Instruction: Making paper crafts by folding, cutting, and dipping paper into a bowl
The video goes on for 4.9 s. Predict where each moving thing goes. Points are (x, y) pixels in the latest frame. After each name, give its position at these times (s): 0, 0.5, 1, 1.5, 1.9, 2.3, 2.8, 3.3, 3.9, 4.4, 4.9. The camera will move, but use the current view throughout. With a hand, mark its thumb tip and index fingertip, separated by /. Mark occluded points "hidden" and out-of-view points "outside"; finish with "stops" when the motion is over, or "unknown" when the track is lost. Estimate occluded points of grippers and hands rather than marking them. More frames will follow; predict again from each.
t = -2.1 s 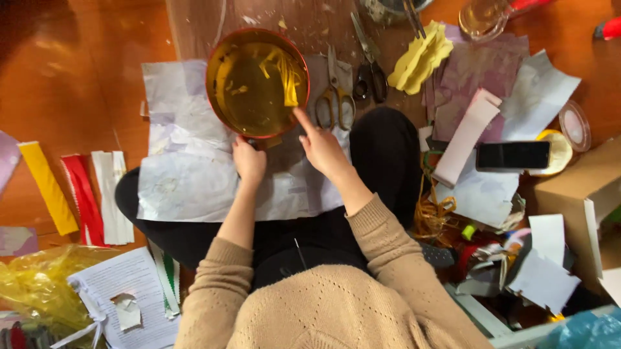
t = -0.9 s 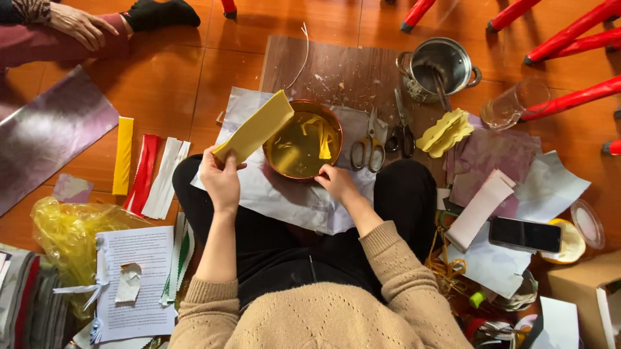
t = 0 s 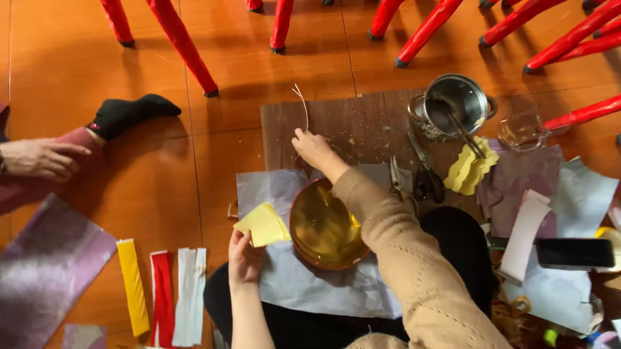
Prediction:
pale yellow folded paper strip: (262, 226) (261, 205) (326, 246) (351, 290) (373, 323) (360, 339) (343, 286) (353, 287) (331, 281) (352, 238) (351, 258)
thin white string: (305, 110) (324, 178) (355, 287) hidden hidden hidden hidden hidden hidden hidden hidden
left hand: (250, 230)/(247, 219) (248, 219)/(242, 208) (287, 251)/(280, 240) (313, 319)/(315, 303) outside (368, 347)/(365, 332) (344, 294)/(347, 292) (347, 286)/(354, 296) (329, 285)/(336, 281) (337, 276)/(343, 278) (335, 297)/(335, 313)
right hand: (299, 143)/(300, 145) (303, 215)/(304, 217) (384, 236)/(352, 230) (387, 262)/(382, 259) (408, 285)/(407, 292) (391, 298)/(395, 317) (366, 274)/(357, 267) (342, 280)/(341, 273) (363, 252)/(350, 240) (333, 261)/(336, 260) (351, 227)/(356, 230)

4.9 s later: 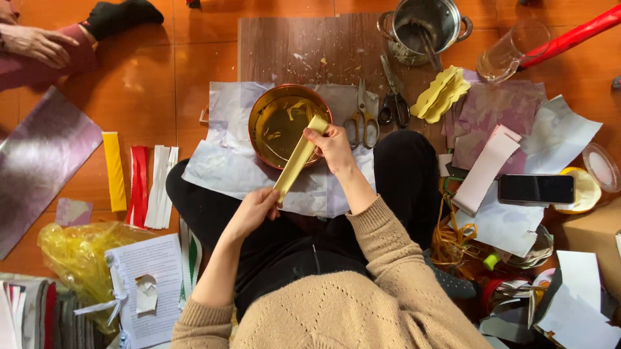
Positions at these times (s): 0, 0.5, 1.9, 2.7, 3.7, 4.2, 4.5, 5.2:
pale yellow folded paper strip: (300, 159) (251, 150) (227, 134) (248, 138) (241, 121) (243, 100) (248, 101) (262, 106)
gold-handled scissors: (362, 116) (362, 116) (302, 171) (307, 169) (304, 165) (302, 163) (304, 164) (293, 176)
left hand: (281, 191)/(281, 207) (257, 157)/(269, 159) (269, 123)/(270, 127) (296, 122)/(291, 129) (294, 130)/(289, 133) (288, 129)/(283, 131) (293, 131)/(286, 134) (280, 154)/(277, 150)
right hand: (303, 130)/(309, 135) (276, 166)/(264, 160) (295, 171)/(290, 159) (291, 170)/(290, 168) (291, 172)/(290, 163) (288, 172)/(288, 163) (291, 175)/(290, 164) (284, 180)/(282, 177)

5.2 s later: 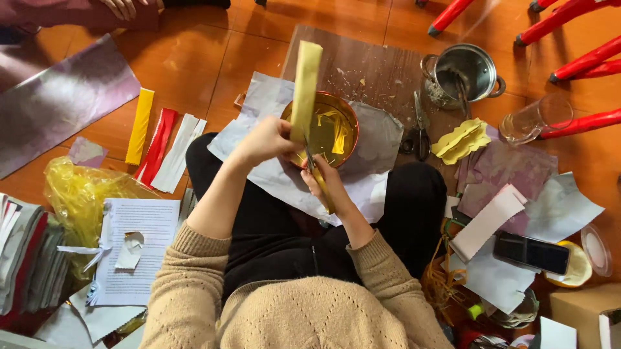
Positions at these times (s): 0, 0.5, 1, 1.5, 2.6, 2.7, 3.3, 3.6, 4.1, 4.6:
pale yellow folded paper strip: (304, 99) (294, 109) (296, 113) (301, 109) (310, 123) (308, 124) (313, 128) (318, 132) (326, 130) (311, 127)
gold-handled scissors: (313, 170) (313, 172) (319, 165) (320, 166) (322, 166) (319, 166) (321, 165) (328, 164) stops
left hand: (307, 147)/(304, 142) (304, 137)/(302, 132) (315, 129)/(310, 125) (321, 128)/(313, 127) (310, 145)/(309, 138) (308, 146)/(308, 139) (308, 131)/(307, 127) (327, 134)/(322, 129) (332, 123)/(326, 123) (318, 126)/(313, 123)
right hand: (302, 172)/(301, 169) (305, 174)/(304, 172) (304, 167)/(304, 170) (304, 167)/(305, 167) (309, 171)/(308, 156) (307, 169)/(306, 164) (311, 167)/(307, 166) (311, 163)/(310, 165) (316, 159)/(315, 167) (314, 165)/(313, 157)

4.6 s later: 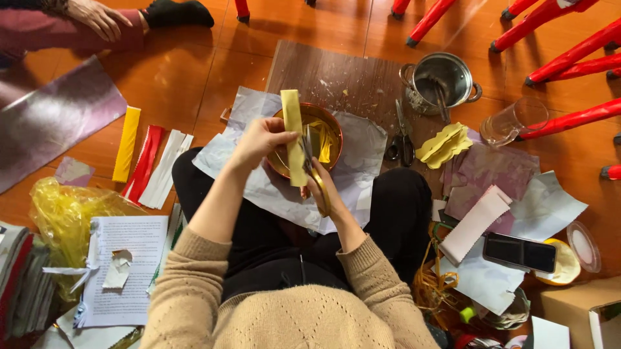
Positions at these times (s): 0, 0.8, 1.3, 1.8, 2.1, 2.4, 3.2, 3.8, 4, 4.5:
pale yellow folded paper strip: (294, 138) (288, 151) (292, 163) (302, 158) (307, 156) (305, 157) (299, 167) (281, 179) (278, 178) (281, 170)
left hand: (300, 136)/(295, 134) (292, 141)/(288, 142) (294, 136)/(289, 133) (299, 131)/(293, 124) (300, 126)/(296, 126) (299, 126)/(296, 125) (304, 137)/(298, 127) (293, 149)/(289, 140) (292, 151)/(288, 142) (295, 140)/(294, 135)
right hand: (299, 175)/(298, 167) (292, 178)/(291, 177) (291, 179)/(293, 169) (288, 170)/(291, 183) (290, 171)/(291, 188) (299, 165)/(294, 171) (298, 176)/(300, 156) (290, 180)/(289, 175) (292, 180)/(290, 176) (300, 175)/(298, 171)

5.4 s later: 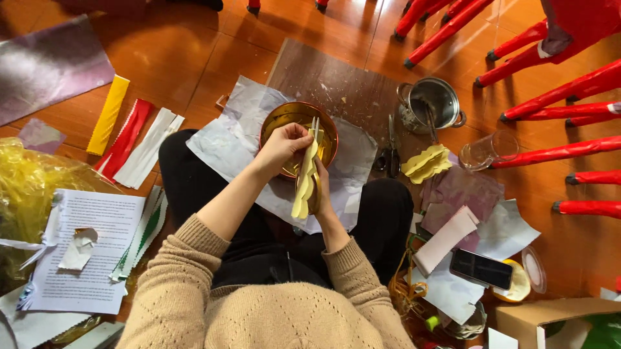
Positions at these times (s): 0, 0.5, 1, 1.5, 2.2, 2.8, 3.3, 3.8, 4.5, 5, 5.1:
pale yellow folded paper strip: (308, 174) (284, 166) (262, 159) (265, 168) (295, 147) (274, 126) (285, 136) (288, 133) (291, 129) (305, 126) (306, 125)
gold-handled scissors: (314, 167) (309, 169) (305, 182) (306, 185) (323, 171) (296, 175) (299, 178) (303, 176) (306, 177) (315, 175) (316, 173)
left hand: (317, 138)/(310, 138) (300, 135)/(299, 133) (296, 153)/(296, 152) (299, 164)/(299, 159) (282, 121)/(276, 118) (288, 128)/(279, 129) (300, 137)/(292, 139) (298, 142)/(292, 144) (302, 142)/(297, 142) (310, 123)/(304, 120) (297, 108)/(293, 105)
right hand: (303, 167)/(306, 158) (294, 175)/(297, 167) (295, 190)/(294, 189) (295, 192)/(294, 189) (300, 177)/(313, 162) (281, 177)/(286, 168) (288, 174)/(291, 174) (294, 177)/(295, 174) (294, 179)/(293, 177) (308, 176)/(309, 170) (307, 176)/(309, 170)

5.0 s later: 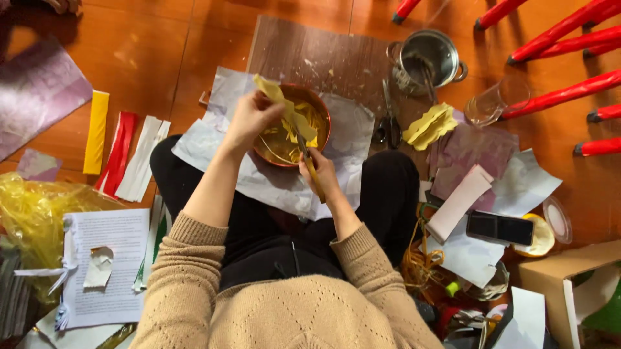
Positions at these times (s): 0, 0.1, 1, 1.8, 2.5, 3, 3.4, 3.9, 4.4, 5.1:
pale yellow folded paper strip: (286, 111) (288, 109) (306, 123) (301, 131) (304, 129) (299, 118) (278, 109) (288, 135) stops
gold-handled scissors: (308, 159) (309, 157) (302, 159) (299, 159) (302, 156) (302, 155) (343, 148) (319, 155) (315, 155) (313, 154)
left hand: (290, 107)/(284, 104) (275, 92)/(270, 89) (292, 116)/(288, 117) (288, 119)/(282, 123) (289, 115)/(283, 116) (287, 109)/(283, 109) (263, 97)/(262, 97) (268, 116)/(270, 115) (283, 124)/(282, 111) (299, 142)/(290, 115)
right hand: (300, 162)/(300, 156) (299, 162)/(301, 155) (293, 158)/(293, 152) (285, 162)/(286, 158) (293, 157)/(292, 154) (293, 156)/(296, 155) (322, 150)/(325, 141) (303, 163)/(306, 144) (298, 162)/(302, 147) (298, 163)/(302, 147)

